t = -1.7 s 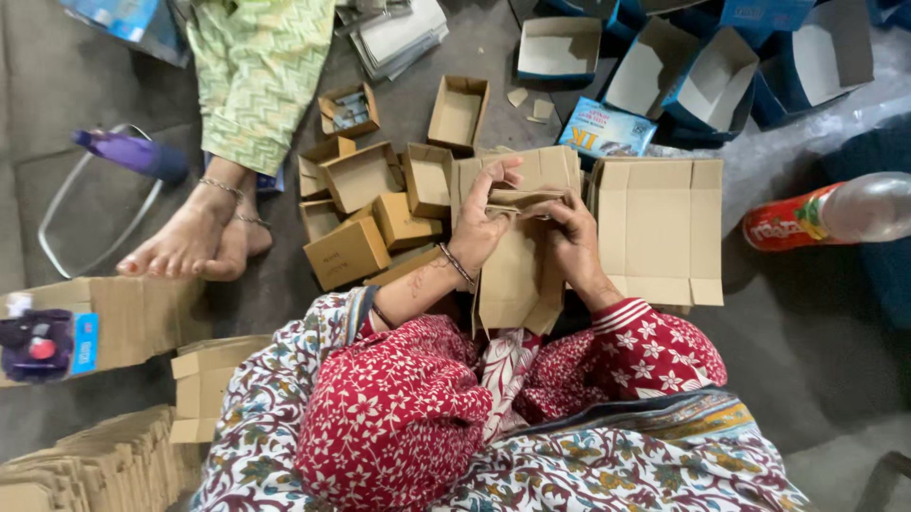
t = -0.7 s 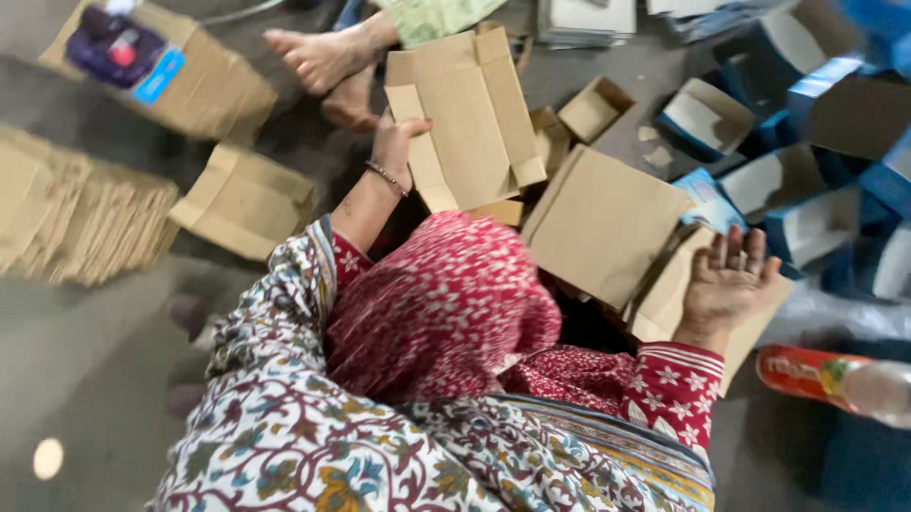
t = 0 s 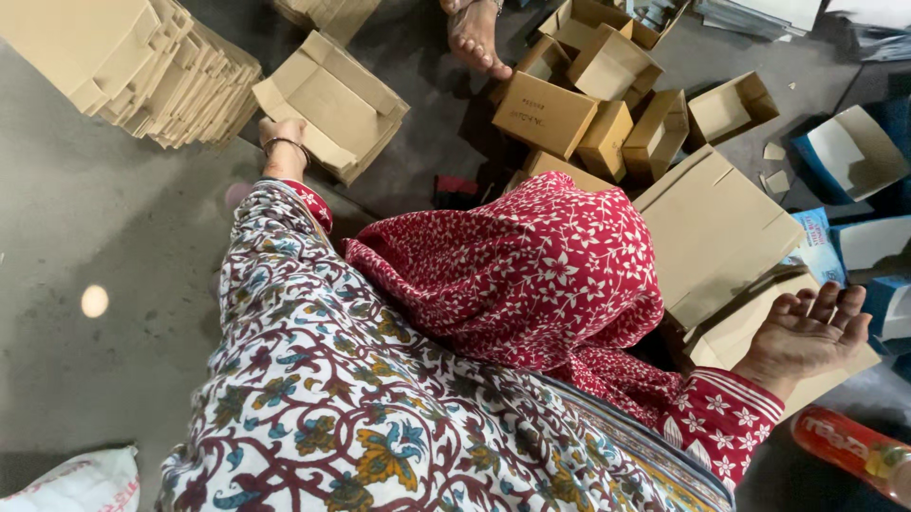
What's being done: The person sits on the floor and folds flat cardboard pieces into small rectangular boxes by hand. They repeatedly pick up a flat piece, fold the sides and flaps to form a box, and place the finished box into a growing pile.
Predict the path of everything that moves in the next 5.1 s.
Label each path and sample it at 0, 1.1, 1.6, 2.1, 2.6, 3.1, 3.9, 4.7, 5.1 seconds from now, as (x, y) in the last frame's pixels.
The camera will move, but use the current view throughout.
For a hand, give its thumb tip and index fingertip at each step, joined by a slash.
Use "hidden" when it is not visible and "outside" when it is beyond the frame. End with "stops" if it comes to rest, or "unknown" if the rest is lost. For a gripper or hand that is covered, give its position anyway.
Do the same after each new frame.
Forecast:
brown cardboard box blanks: (330, 102) (324, 74) stops
brown cardboard box blanks: (709, 235) (673, 238) (723, 219) (771, 235) (810, 243) (719, 251) (701, 272) (834, 240) (811, 181)
left hand: (304, 106)/(283, 97) (627, 204)/(649, 175) (690, 179)/(719, 126) (716, 219)/(749, 150) (730, 220)/(820, 160) (742, 179)/(756, 170) (725, 211)/(739, 201) (687, 226)/(734, 185) (717, 151)/(714, 148)
right hand: (871, 318)/(857, 293) (728, 280)/(745, 266) (756, 281)/(793, 268) (775, 282)/(802, 270) (753, 275)/(816, 274) (776, 300)/(818, 262) (766, 297)/(785, 302) (814, 304)/(814, 295) (717, 262)/(730, 247)

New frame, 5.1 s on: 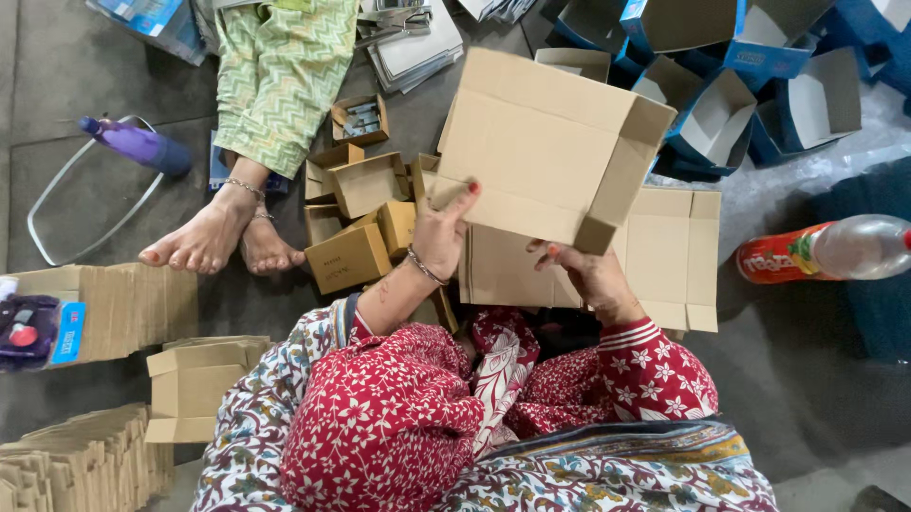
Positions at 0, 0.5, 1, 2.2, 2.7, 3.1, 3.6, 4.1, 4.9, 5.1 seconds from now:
brown cardboard box blanks: (548, 149) (538, 258) (538, 264) (539, 287) (541, 266) (532, 282) (530, 281) (549, 252) (401, 205) (333, 239)
left hand: (474, 191)/(477, 185) (500, 214)/(501, 202) (504, 212)/(504, 199) (508, 223)/(505, 218) (499, 226)/(509, 178) (506, 235)/(529, 202) (505, 240)/(537, 202) (523, 238)/(519, 178) (366, 231)/(352, 200) (304, 274)/(280, 248)
right hand: (561, 241)/(561, 222) (596, 237)/(598, 190) (593, 242)/(598, 190) (595, 231)/(596, 220) (600, 223)/(595, 206) (568, 236)/(554, 223) (558, 249)/(538, 231) (600, 226)/(596, 193) (642, 209)/(637, 175) (643, 213)/(640, 181)

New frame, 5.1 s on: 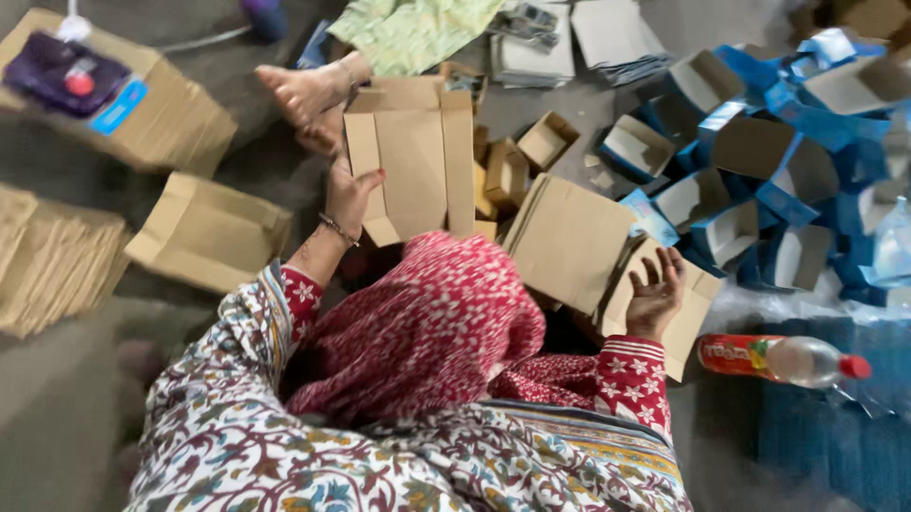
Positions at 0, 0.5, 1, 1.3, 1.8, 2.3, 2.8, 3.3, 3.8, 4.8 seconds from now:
brown cardboard box blanks: (410, 161) (208, 212) (213, 233) (187, 233) stops
left hand: (382, 172)/(374, 139) (188, 229)/(154, 218) (174, 260)/(122, 258) (284, 166)/(276, 126) (520, 217)/(538, 205) (521, 244)/(534, 213) (519, 239)/(525, 204) (525, 237)/(527, 206) (535, 237)/(537, 204) (533, 224)/(530, 200)
right hand: (675, 262)/(678, 241) (680, 272)/(678, 252) (672, 272)/(673, 255) (656, 265)/(658, 250) (649, 257)/(646, 245) (644, 213)/(638, 210) (626, 231)/(643, 217) (593, 263)/(604, 256) (607, 251)/(618, 248) (602, 245)/(613, 243)

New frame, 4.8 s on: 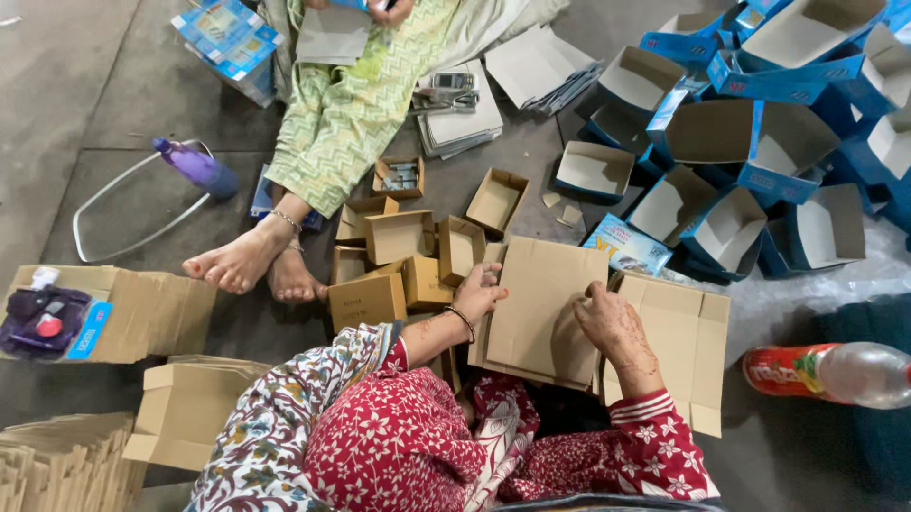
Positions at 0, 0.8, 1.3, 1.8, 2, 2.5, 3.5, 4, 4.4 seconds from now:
brown cardboard box blanks: (547, 309) (546, 304) (558, 281) (600, 272) (630, 270) (579, 286) (548, 314) (535, 342) (561, 268)
left hand: (506, 294)/(498, 267) (503, 302)/(494, 276) (509, 257)/(512, 245) (545, 295)/(558, 241) (559, 304)/(568, 247) (538, 245)/(536, 217) (534, 260)/(533, 232) (514, 271)/(516, 263) (484, 224)/(482, 188)
right hand: (577, 302)/(591, 292) (587, 295)/(605, 265) (607, 284)/(608, 258) (619, 274)/(632, 252) (635, 275)/(655, 253) (616, 296)/(635, 260) (621, 295)/(625, 286) (589, 292)/(594, 268) (642, 283)/(634, 265)

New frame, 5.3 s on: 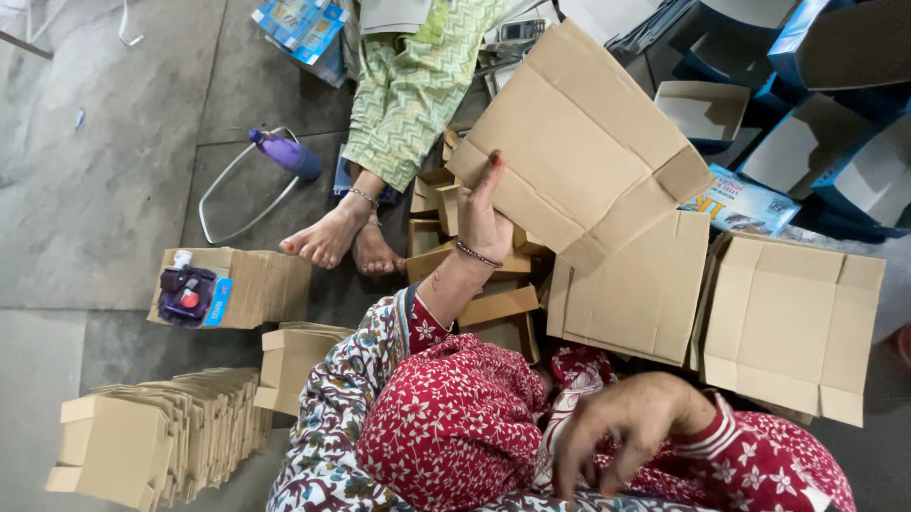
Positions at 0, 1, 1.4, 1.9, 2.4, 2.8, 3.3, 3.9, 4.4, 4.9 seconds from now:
brown cardboard box blanks: (581, 145) (623, 285) (631, 290) (612, 297) (620, 329) (654, 302) (620, 300) (613, 313) (616, 309) (589, 183)
left hand: (497, 165)/(499, 151) (578, 206)/(601, 177) (583, 224)/(595, 195) (588, 227)/(594, 198) (591, 252)/(587, 254) (411, 153)/(474, 47) (608, 227)/(621, 181) (586, 238)/(610, 213) (606, 248)/(628, 181) (539, 192)/(519, 139)
right hand: (600, 476)/(562, 474) (699, 246)/(734, 186) (706, 261)/(722, 210) (709, 276)/(708, 271) (707, 276)/(707, 264) (727, 263)/(734, 248) (708, 264)/(706, 251) (704, 271)/(694, 252) (691, 272)/(668, 247) (768, 220)/(809, 169)

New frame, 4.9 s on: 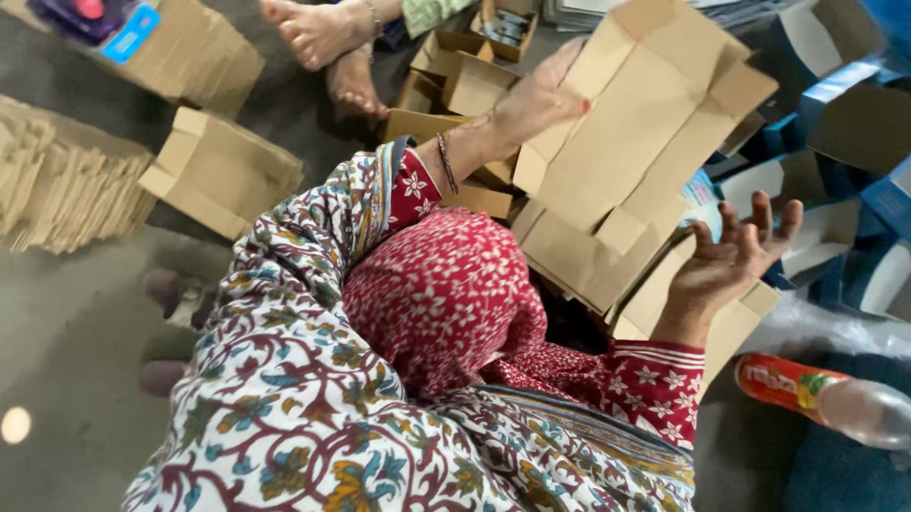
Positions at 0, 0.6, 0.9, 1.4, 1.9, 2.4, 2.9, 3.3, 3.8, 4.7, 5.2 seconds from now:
brown cardboard box blanks: (641, 121) (160, 144) (223, 177) (199, 162) stops
brown cardboard box blanks: (584, 259) (584, 259) (584, 259) (584, 259) (587, 223) (590, 227) (589, 227) (589, 225) (589, 226) (681, 198) (689, 195)
left hand: (581, 107)/(592, 41) (142, 157)/(104, 127) (189, 186)/(159, 178) (301, 94)/(292, 55) (541, 181)/(559, 160) (536, 214)/(552, 185) (538, 213)/(551, 182) (531, 215)/(547, 182) (534, 208)/(548, 175) (612, 101)/(652, 51) outside
right hand: (747, 229)/(794, 205) (763, 230)/(776, 207) (758, 242)/(772, 219) (727, 234)/(737, 214) (721, 235)/(741, 214) (631, 248)/(654, 226) (625, 223)/(622, 183) (686, 240)/(778, 237) (617, 244)/(670, 206) (678, 234)/(685, 221) (681, 230)/(703, 214)

